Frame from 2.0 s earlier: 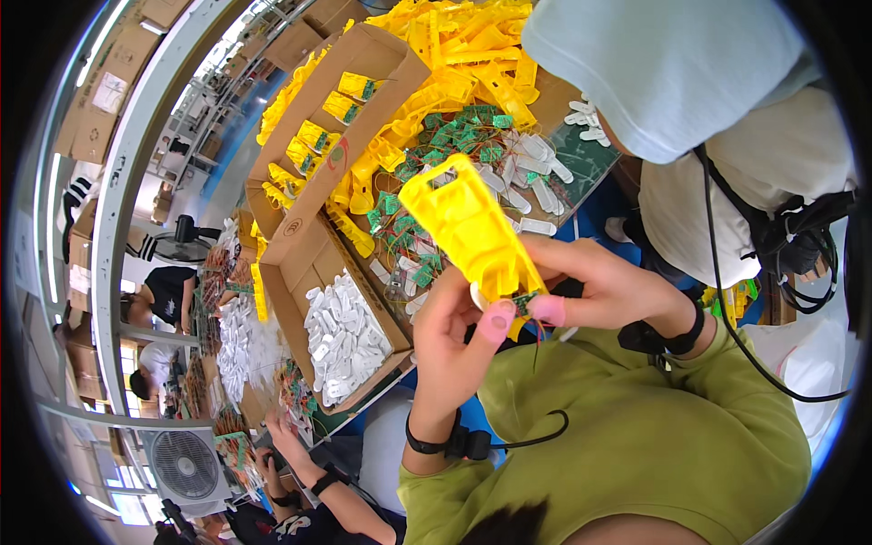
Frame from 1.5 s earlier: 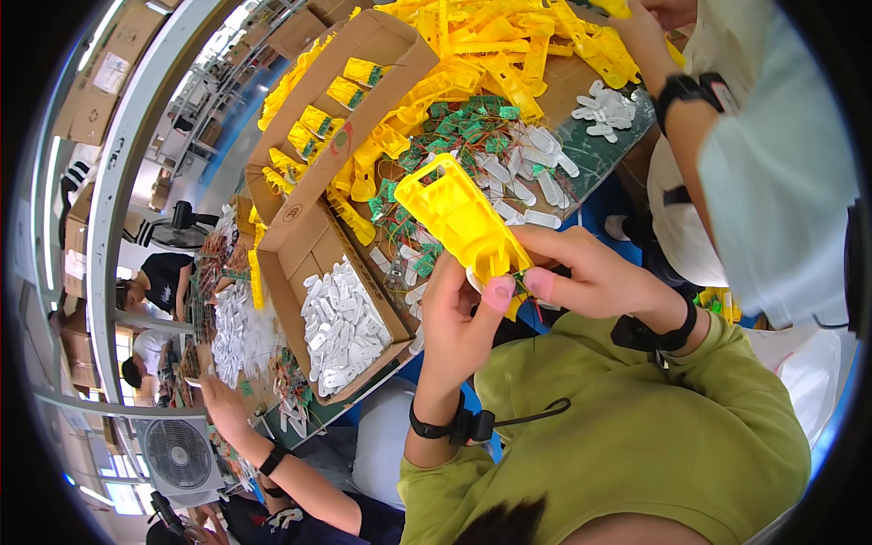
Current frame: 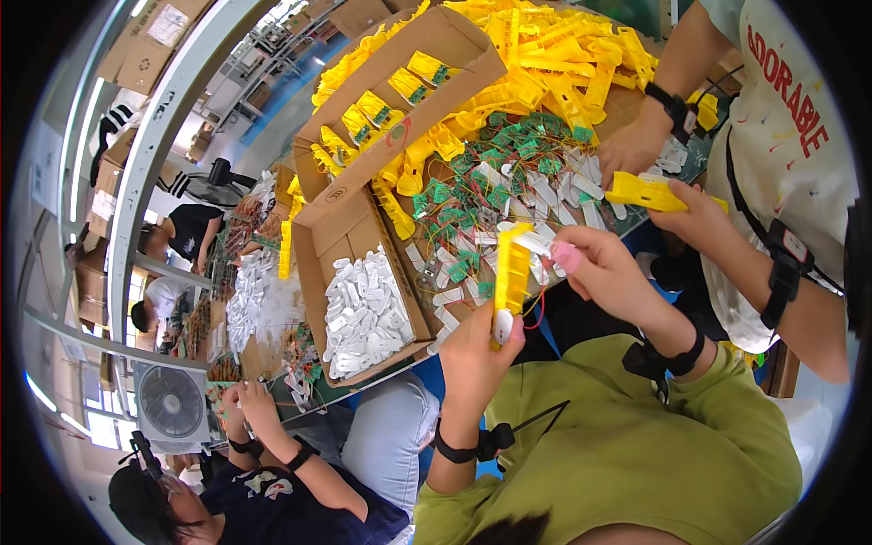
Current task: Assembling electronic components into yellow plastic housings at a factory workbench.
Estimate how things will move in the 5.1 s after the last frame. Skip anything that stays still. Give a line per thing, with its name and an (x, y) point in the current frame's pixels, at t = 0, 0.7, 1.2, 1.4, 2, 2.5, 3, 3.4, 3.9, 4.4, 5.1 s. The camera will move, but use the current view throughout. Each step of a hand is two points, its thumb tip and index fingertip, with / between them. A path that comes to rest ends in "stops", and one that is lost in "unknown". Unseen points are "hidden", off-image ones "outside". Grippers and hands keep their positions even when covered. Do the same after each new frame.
yellow plastic housing with circuit board: (512, 272) (498, 270) (338, 135) stops
yellow plastic housing: hidden (567, 109) (567, 109) (567, 109) (567, 109) (585, 113) (516, 201) (525, 242) (551, 258) (553, 304) (507, 272)
small white plastic switch piece: hidden hidden hidden hidden hidden (338, 266) (453, 212) (479, 210) (525, 259) (526, 317) (490, 262)
left hand: (517, 322)/(497, 303) (492, 311)/(485, 299) (319, 128)/(322, 138) (304, 177)/(301, 178) (378, 291)/(365, 274) (347, 270)/(345, 269) (448, 229)/(430, 190) (471, 219)/(466, 193) (493, 286)/(507, 260) (531, 329)/(526, 314) (488, 302)/(491, 292)
right hand: (553, 252)/(548, 267) (529, 221)/(501, 236) (537, 202)/(522, 213) (559, 162)/(551, 164) (591, 130)/(601, 106) (593, 123)/(595, 122) (571, 194)/(547, 206) (564, 228)/(538, 245) (555, 244)/(542, 271) (550, 233)/(559, 243) (576, 103)/(574, 94)

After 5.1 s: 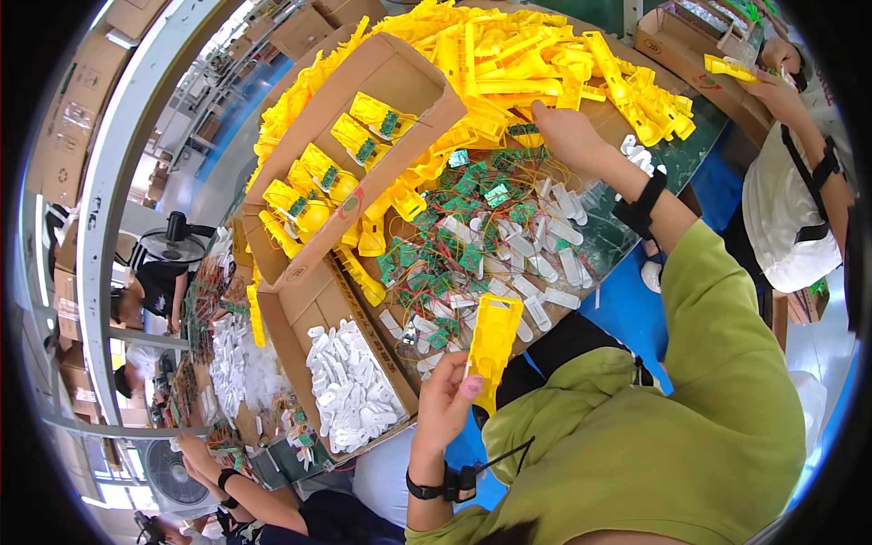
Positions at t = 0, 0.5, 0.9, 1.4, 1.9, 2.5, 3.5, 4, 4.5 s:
yellow plastic housing: (492, 347) (443, 265) (511, 99) (532, 89) (394, 43) (496, 253) (462, 303) (451, 314) (431, 303)
small white plastic switch piece: (474, 344) (438, 308) (493, 147) (506, 135) (396, 117) (466, 330) (477, 386) (470, 380) (449, 356)
green circuit board with wires and battery: hidden hidden hidden hidden (453, 73) (576, 287) (538, 396) (508, 379) (479, 361)
strip of green circuit boards with wires: (523, 129) (517, 112) (532, 136) (527, 113) (531, 152) stops
left hand: (476, 375)/(476, 360) (486, 289)/(469, 267) (521, 140)/(497, 128) (512, 124)/(495, 116) (455, 73)/(417, 68) (557, 316)/(533, 254) (383, 372)/(519, 290) (396, 351)/(495, 281) (383, 314)/(473, 278)
right hand: (546, 127)/(543, 117) (546, 111)/(548, 104) (543, 144)/(542, 130) (525, 128)/(528, 115) (544, 112)/(553, 112) (603, 293)/(616, 278) (572, 406)/(590, 393) (543, 390)/(558, 381) (510, 375)/(527, 366)

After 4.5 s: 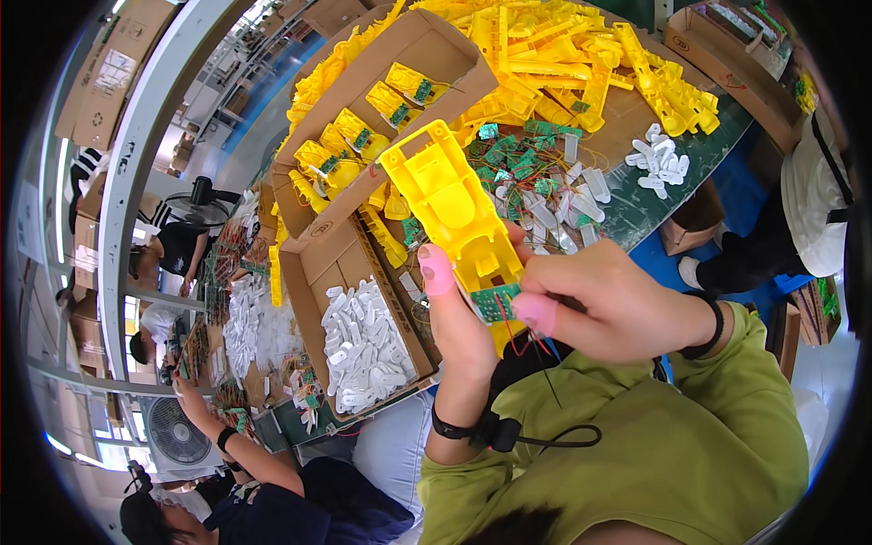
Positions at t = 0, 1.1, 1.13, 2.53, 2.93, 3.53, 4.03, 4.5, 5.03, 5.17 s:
yellow plastic housing: (456, 229) (531, 189) (533, 193) (511, 204) (438, 191) (488, 245) (535, 280) (552, 278) (370, 131) (369, 136)
small white plastic switch piece: (467, 297) (509, 232) (511, 232) (507, 251) (461, 247) (490, 290) (518, 325) (533, 317) hidden hidden
green circuit board with wires and battery: (497, 302) (536, 249) (535, 249) (542, 270) (488, 238) (486, 301) (522, 315) (551, 327) (366, 142) (363, 150)
left hand: (407, 249)/(496, 225) (529, 280)/(504, 274) (528, 279)/(504, 276) (534, 265)/(525, 229) (494, 255)/(470, 227) (511, 297)/(478, 273) (540, 340)/(519, 316) (543, 329)/(529, 303) (349, 122)/(358, 133) (341, 129)/(350, 140)
right hand: (527, 317)/(544, 312) (558, 251)/(520, 235) (558, 251)/(520, 235) (565, 267)/(532, 221) (605, 312)/(561, 266) (553, 215)/(548, 249) (535, 230)/(539, 205) (604, 206)/(558, 242) (608, 299)/(614, 298) (616, 281)/(623, 280)

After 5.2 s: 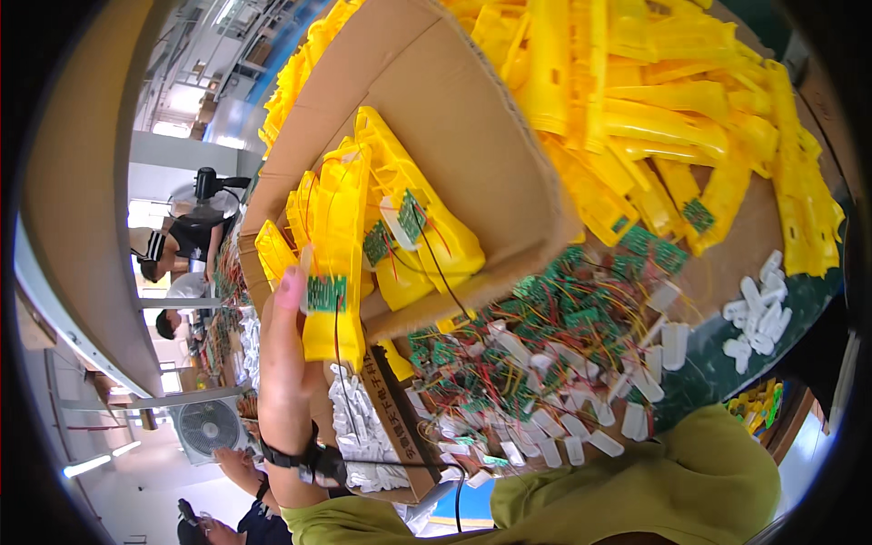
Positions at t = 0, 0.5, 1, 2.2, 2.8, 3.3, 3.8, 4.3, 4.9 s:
yellow plastic housing: (337, 252) (326, 253) (386, 163) (399, 176) stops
green circuit board with wires and battery: (326, 293) (313, 295) (384, 157) (389, 191) stops
yellow plastic housing: hidden hidden hidden hidden hidden hidden hidden (795, 242) (707, 486)
left hand: (284, 269)/(312, 247) (268, 274)/(308, 261) (309, 160)/(367, 147) (384, 434)/(371, 412) (378, 431)/(372, 419) (363, 430)/(362, 420) (365, 421)/(362, 410) (365, 422)/(359, 413) (369, 452)/(364, 447)
right hand: (655, 338)/(663, 335) (650, 342)/(657, 339) (625, 372)/(631, 363) (656, 427)/(670, 410) (647, 445)/(651, 443) (676, 261)/(685, 243) (705, 149)/(707, 144) (787, 165)/(769, 161) (764, 450)/(760, 361)

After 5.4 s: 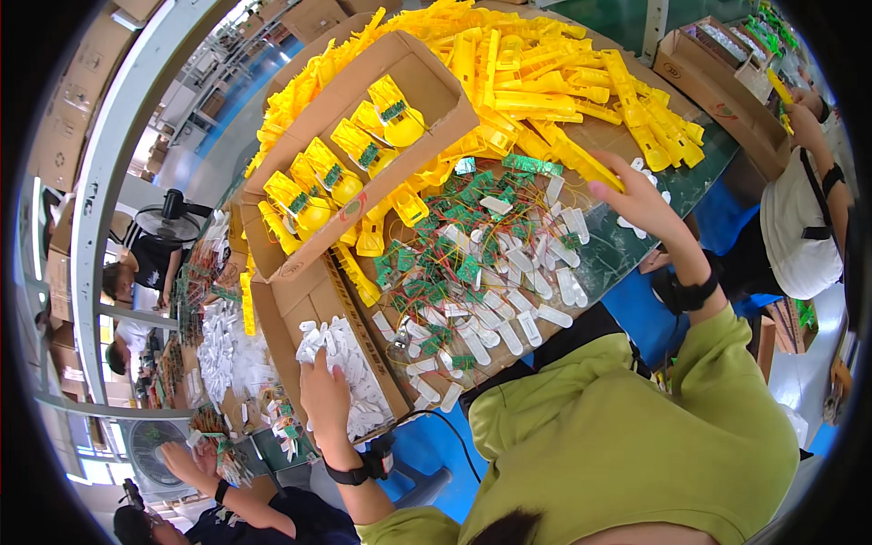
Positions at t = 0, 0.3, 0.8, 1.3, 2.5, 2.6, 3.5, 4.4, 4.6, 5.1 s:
strip of green circuit boards with wires: (533, 165) (533, 165) (541, 176) (538, 118) (530, 81) (526, 72) outside (689, 89) (701, 113) (701, 113)
yellow plastic housing: (578, 157) (581, 149) (584, 149) (615, 193) stops
tangled bunch of wired boards and batteries: hidden hidden hidden hidden hidden hidden hidden (496, 215) (496, 215) (476, 219)
left hand: (336, 364)/(326, 349) (492, 232)/(489, 204) (532, 188)/(529, 173) (517, 131)/(514, 116) (506, 92)/(493, 102) (502, 79)/(488, 88) (527, 71)/(506, 63) (482, 242)/(470, 201) (497, 255)/(477, 203) (465, 238)/(462, 209)
right hand: (595, 186)/(592, 157) (598, 173)/(598, 150) (583, 180)/(591, 152) (545, 134)/(532, 111) (513, 93)/(523, 92) (515, 84)/(526, 84) outside/(596, 2) (649, 77)/(646, 68) (575, 198)/(555, 164) (502, 212)/(495, 197)

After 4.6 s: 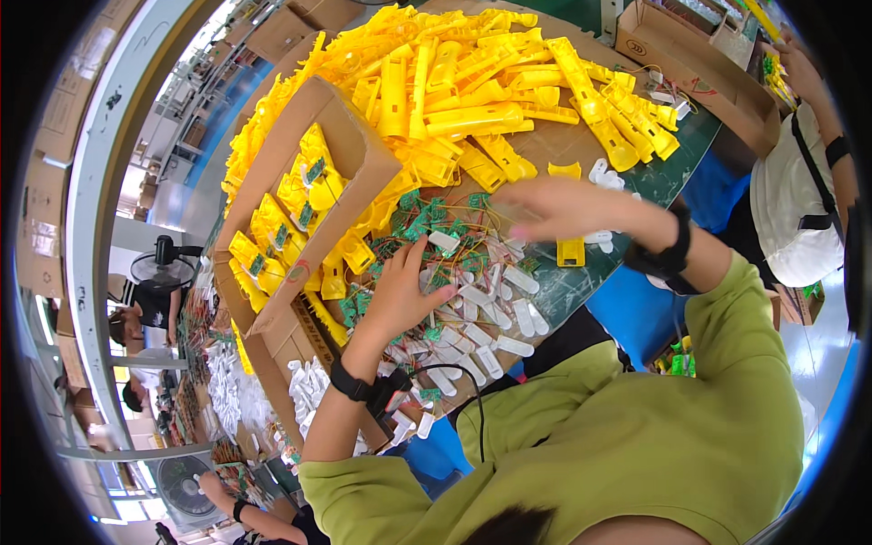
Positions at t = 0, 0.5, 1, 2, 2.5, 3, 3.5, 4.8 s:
tangled bunch of wired boards and batteries: (447, 248) (427, 254) (415, 268) (425, 219) (426, 216) (455, 253) (454, 167) (469, 241)
small wired circuit board with white battery: hidden hidden hidden hidden (382, 260) (307, 293) (262, 322) (383, 197)
left hand: (450, 290)/(426, 238) (414, 279)/(408, 251) (408, 280)/(399, 254) (428, 245)/(410, 214) (381, 260)/(371, 252) (313, 263)/(317, 258) (238, 293)/(243, 285) (379, 196)/(372, 167)
right hand: (522, 226)/(500, 188) (450, 245)/(441, 231) (441, 292)/(400, 239) (412, 204)/(391, 188) (428, 220)/(414, 204) (460, 237)/(441, 218) (417, 120)/(405, 121) (394, 198)/(373, 170)

